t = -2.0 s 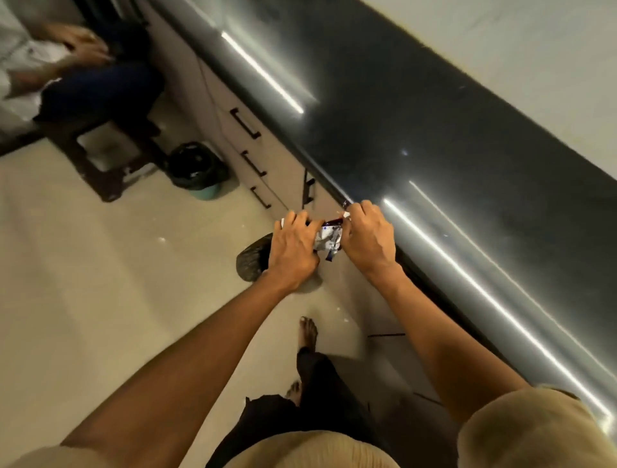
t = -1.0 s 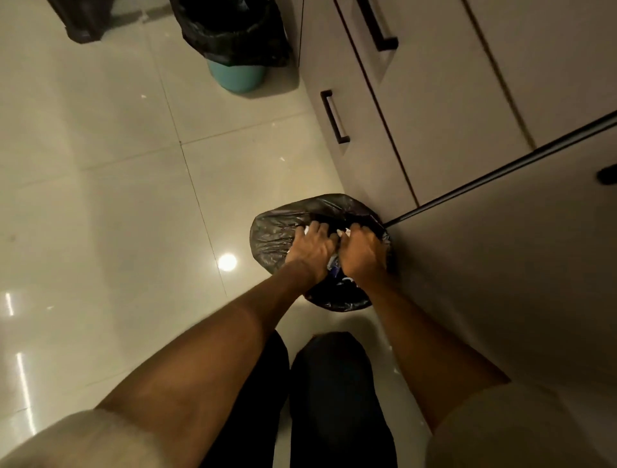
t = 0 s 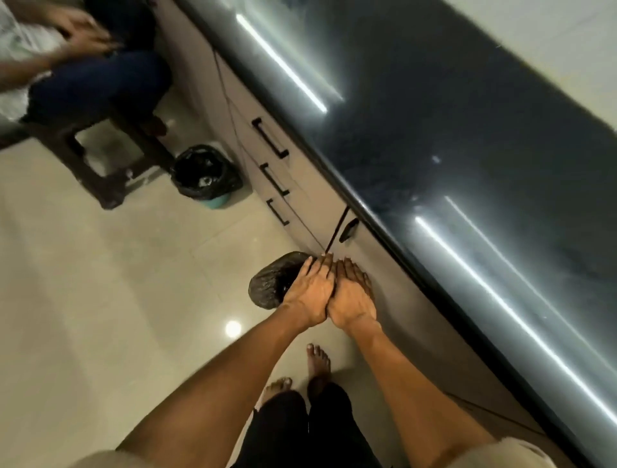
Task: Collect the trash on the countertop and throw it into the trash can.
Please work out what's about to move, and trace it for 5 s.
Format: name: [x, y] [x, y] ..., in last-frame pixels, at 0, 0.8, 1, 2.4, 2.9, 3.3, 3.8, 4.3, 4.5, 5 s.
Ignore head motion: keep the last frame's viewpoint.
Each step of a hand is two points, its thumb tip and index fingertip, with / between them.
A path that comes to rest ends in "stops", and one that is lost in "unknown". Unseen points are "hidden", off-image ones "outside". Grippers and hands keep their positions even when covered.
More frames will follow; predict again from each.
left hand: [330, 303]/[335, 259] outside outside outside outside outside outside outside outside outside
right hand: [328, 289]/[339, 259] outside outside outside outside outside outside outside outside outside

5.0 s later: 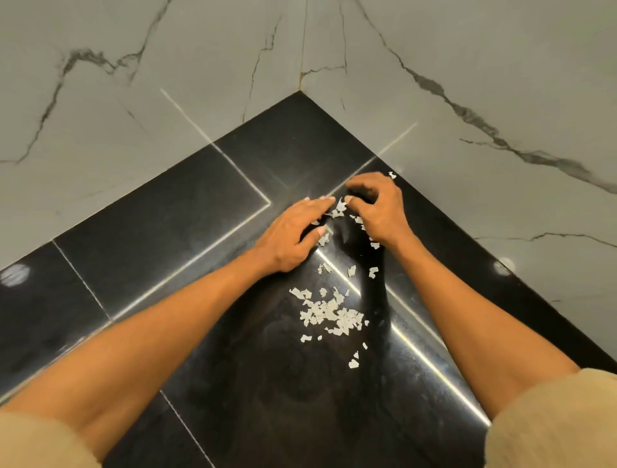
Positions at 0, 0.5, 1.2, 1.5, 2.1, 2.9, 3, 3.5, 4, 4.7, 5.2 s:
white paper scraps: [332, 299] [333, 298] [326, 308] [321, 318] [328, 369] [341, 365] [346, 369] [368, 418] outside outside outside
left hand: [322, 226]/[331, 197] [311, 212]/[308, 182] [306, 276]/[326, 250] [304, 310]/[324, 291] [306, 361]/[327, 344] [335, 340]/[343, 305] [338, 357]/[347, 322] [353, 430]/[360, 384] outside/[381, 460] outside outside
right hand: [347, 197]/[346, 186] [333, 223]/[338, 201] [329, 267]/[322, 248] [327, 317]/[321, 289] [329, 372]/[324, 338] [354, 361]/[359, 332] [355, 369]/[359, 336] [359, 426]/[359, 384] outside/[379, 459] outside/[372, 466] outside

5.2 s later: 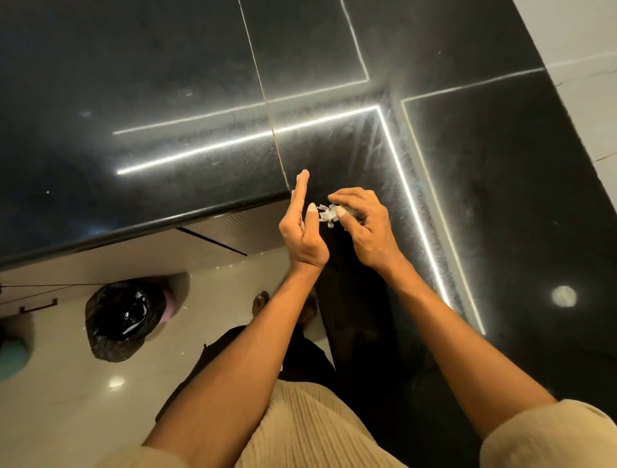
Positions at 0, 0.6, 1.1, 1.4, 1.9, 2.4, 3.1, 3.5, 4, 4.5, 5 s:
white paper scraps: [330, 214] [326, 228] [348, 223] [344, 222] [321, 244] [319, 242] [294, 255] [290, 256] [288, 259] [271, 262] [156, 301]
left hand: [312, 209]/[307, 179] [297, 230]/[295, 208] [264, 246]/[282, 221] [266, 249]/[280, 222] [268, 245]/[284, 220] [271, 245]/[288, 221] [273, 250]/[284, 228] [274, 250]/[281, 227] [276, 253]/[276, 232] [259, 260]/[258, 236] [146, 301]/[140, 276]
right hand: [339, 208]/[331, 200] [330, 228]/[313, 223] [360, 202]/[347, 190] [355, 200]/[340, 192] [325, 221]/[309, 220] [334, 221]/[318, 214] [305, 231]/[289, 223] [337, 225]/[326, 212] [320, 240]/[312, 219] [294, 252]/[283, 224] [150, 293]/[142, 271]

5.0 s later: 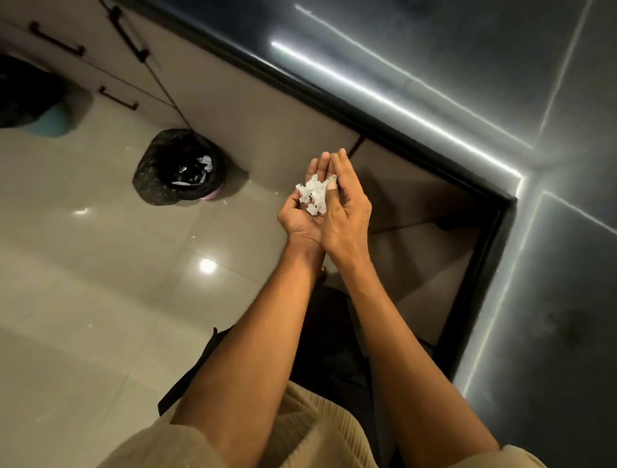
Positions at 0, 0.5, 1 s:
white paper scraps: [314, 194] [183, 163] [161, 155]
left hand: [308, 187]/[323, 160] [180, 166]/[183, 140] [153, 155]/[159, 145]
right hand: [331, 185]/[335, 159] [178, 146]/[178, 129] [157, 153]/[160, 160]

